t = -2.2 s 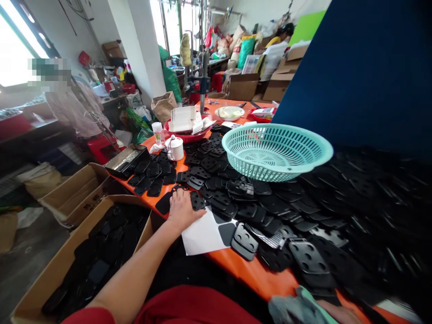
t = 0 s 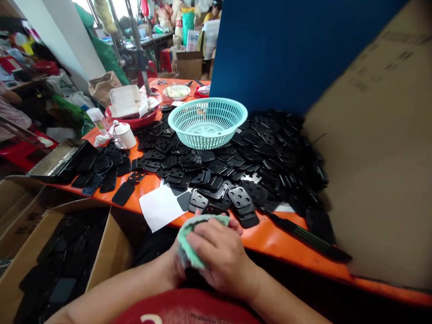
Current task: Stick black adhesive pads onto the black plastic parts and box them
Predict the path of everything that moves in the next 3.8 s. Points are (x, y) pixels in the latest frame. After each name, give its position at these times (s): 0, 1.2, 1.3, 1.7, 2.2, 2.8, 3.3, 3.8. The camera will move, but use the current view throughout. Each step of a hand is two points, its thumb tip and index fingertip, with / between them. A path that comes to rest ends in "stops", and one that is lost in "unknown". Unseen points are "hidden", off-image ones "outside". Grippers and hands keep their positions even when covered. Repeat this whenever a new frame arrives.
green and grey cloth: (196, 236) (251, 237) (259, 238) (274, 233) (273, 232) (268, 226) stops
black perforated plastic part: hidden (196, 230) (197, 232) (197, 237) (212, 233) (221, 238) (225, 241) (228, 249)
long black and green knife: (311, 239) (311, 239) (311, 239) (313, 235) (316, 232) (318, 229) (259, 251) (253, 252)
left hand: (202, 203)/(217, 212) (201, 211)/(202, 219) (201, 211)/(203, 219) (212, 225)/(211, 222) (230, 253)/(215, 221) (224, 247)/(220, 233) (232, 256)/(223, 238) (234, 270)/(224, 249)
right hand: (198, 250)/(190, 242) (250, 232)/(246, 226) (255, 234)/(251, 226) (272, 232)/(270, 220) (293, 238)/(291, 217) (311, 231)/(311, 222) (265, 253)/(252, 235) (256, 256)/(246, 244)

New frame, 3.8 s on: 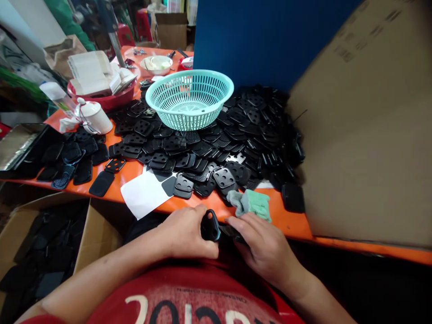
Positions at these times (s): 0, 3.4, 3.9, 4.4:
black perforated plastic part: (211, 228) hidden (138, 197) (125, 191)
black perforated plastic part: (107, 178) (110, 185) (122, 203) (117, 194)
long black and green knife: (231, 231) hidden hidden (282, 211)
left hand: (215, 246)/(206, 229) (107, 182)/(107, 177) (129, 202)/(134, 193) unknown

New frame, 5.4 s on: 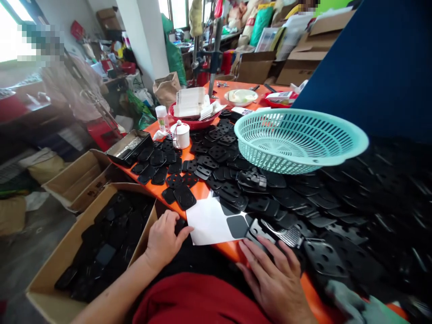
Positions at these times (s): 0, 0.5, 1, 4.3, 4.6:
mostly used white backing sheet: (213, 222) (229, 224) (236, 229) hidden hidden
long sheet of black adhesive pads: hidden hidden hidden (188, 224) (317, 270)
left hand: (191, 226)/(181, 222) (208, 234)/(206, 233) (222, 244)/(219, 252) unknown
right hand: (244, 260)/(238, 243) (242, 261)/(242, 244) (263, 256)/(259, 242) (290, 284)/(260, 274) outside

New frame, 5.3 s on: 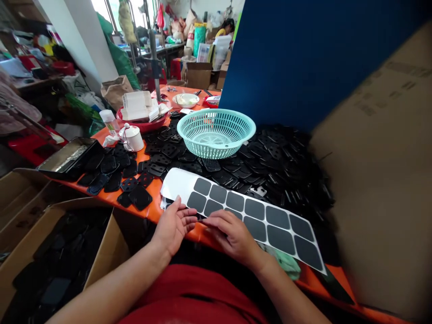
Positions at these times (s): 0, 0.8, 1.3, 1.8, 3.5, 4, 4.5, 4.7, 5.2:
black perforated plastic part: (138, 194) (138, 194) (138, 194) (138, 194) (138, 194) (138, 194) (141, 186) (188, 235) (206, 251)
long sheet of black adhesive pads: (236, 214) (236, 217) (236, 219) (247, 222) (233, 220) stops
black adhesive pad: (196, 202) (198, 210) (200, 216) hidden hidden hidden (239, 208) (225, 215) (213, 231)
black adhesive pad: (203, 186) (197, 193) (200, 197) hidden (190, 202) stops
left hand: (178, 199)/(185, 207) (189, 213)/(194, 216) (194, 206)/(189, 195) (204, 215)/(204, 203) (139, 198)/(131, 205) (144, 185)/(119, 177) (137, 176)/(137, 173) (186, 219)/(187, 207) (208, 250)/(209, 223)
right hand: (211, 226)/(202, 222) (223, 224)/(211, 221) (222, 236)/(211, 232) (217, 223)/(206, 220) unknown

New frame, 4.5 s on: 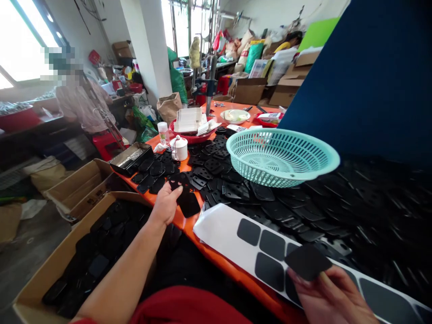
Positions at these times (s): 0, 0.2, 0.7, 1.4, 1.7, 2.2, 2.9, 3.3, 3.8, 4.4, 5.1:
black perforated plastic part: (185, 196) (232, 269) (251, 299) (253, 301) (254, 300) (254, 300) (255, 299) (254, 298) (252, 297) (259, 298) hidden
black adhesive pad: (308, 262) (288, 265) (265, 278) (261, 273) (261, 273) (259, 273) (257, 270) (257, 270) (255, 268) (262, 275) hidden
left hand: (184, 186)/(183, 182) (236, 251)/(234, 235) (259, 303)/(260, 265) (261, 308)/(269, 270) (262, 306)/(267, 270) (264, 307)/(269, 270) (263, 306)/(268, 270) (262, 304)/(265, 268) (261, 304)/(263, 269) (273, 306)/(271, 273) (137, 225)/(126, 221)
right hand: (315, 269)/(318, 272) (305, 272)/(308, 273) (279, 280)/(284, 286) (273, 274)/(280, 282) (271, 272)/(279, 281) (270, 273)/(276, 282) (270, 272)/(274, 279) (270, 272)/(273, 277) (270, 271)/(270, 280) (279, 271)/(270, 271) (282, 267)/(276, 264)

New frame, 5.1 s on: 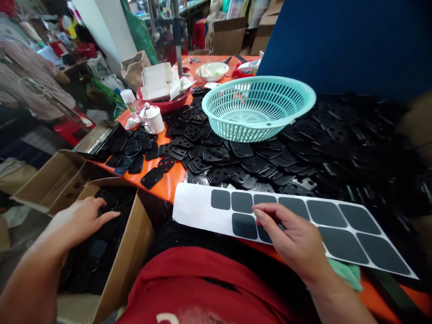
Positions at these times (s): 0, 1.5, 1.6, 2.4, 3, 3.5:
black perforated plastic part: (157, 173) (157, 173) (157, 173) (157, 173) (157, 173) (157, 163)
long sheet of black adhesive pads: (277, 222) (289, 224) (290, 226) (287, 228) (271, 218) (271, 218)
black adhesive pad: (221, 199) (235, 220) (236, 218) (244, 209) (270, 211) (242, 225)
left hand: (119, 209)/(108, 207) (238, 215)/(225, 212) (239, 217)/(226, 214) (228, 215)/(226, 218) (175, 175)/(168, 169) (165, 168)/(161, 162)
right hand: (257, 212)/(252, 210) (247, 221)/(235, 212) (248, 221)/(235, 214) (249, 221)/(237, 222) (289, 215)/(296, 216) (260, 224)/(260, 219)

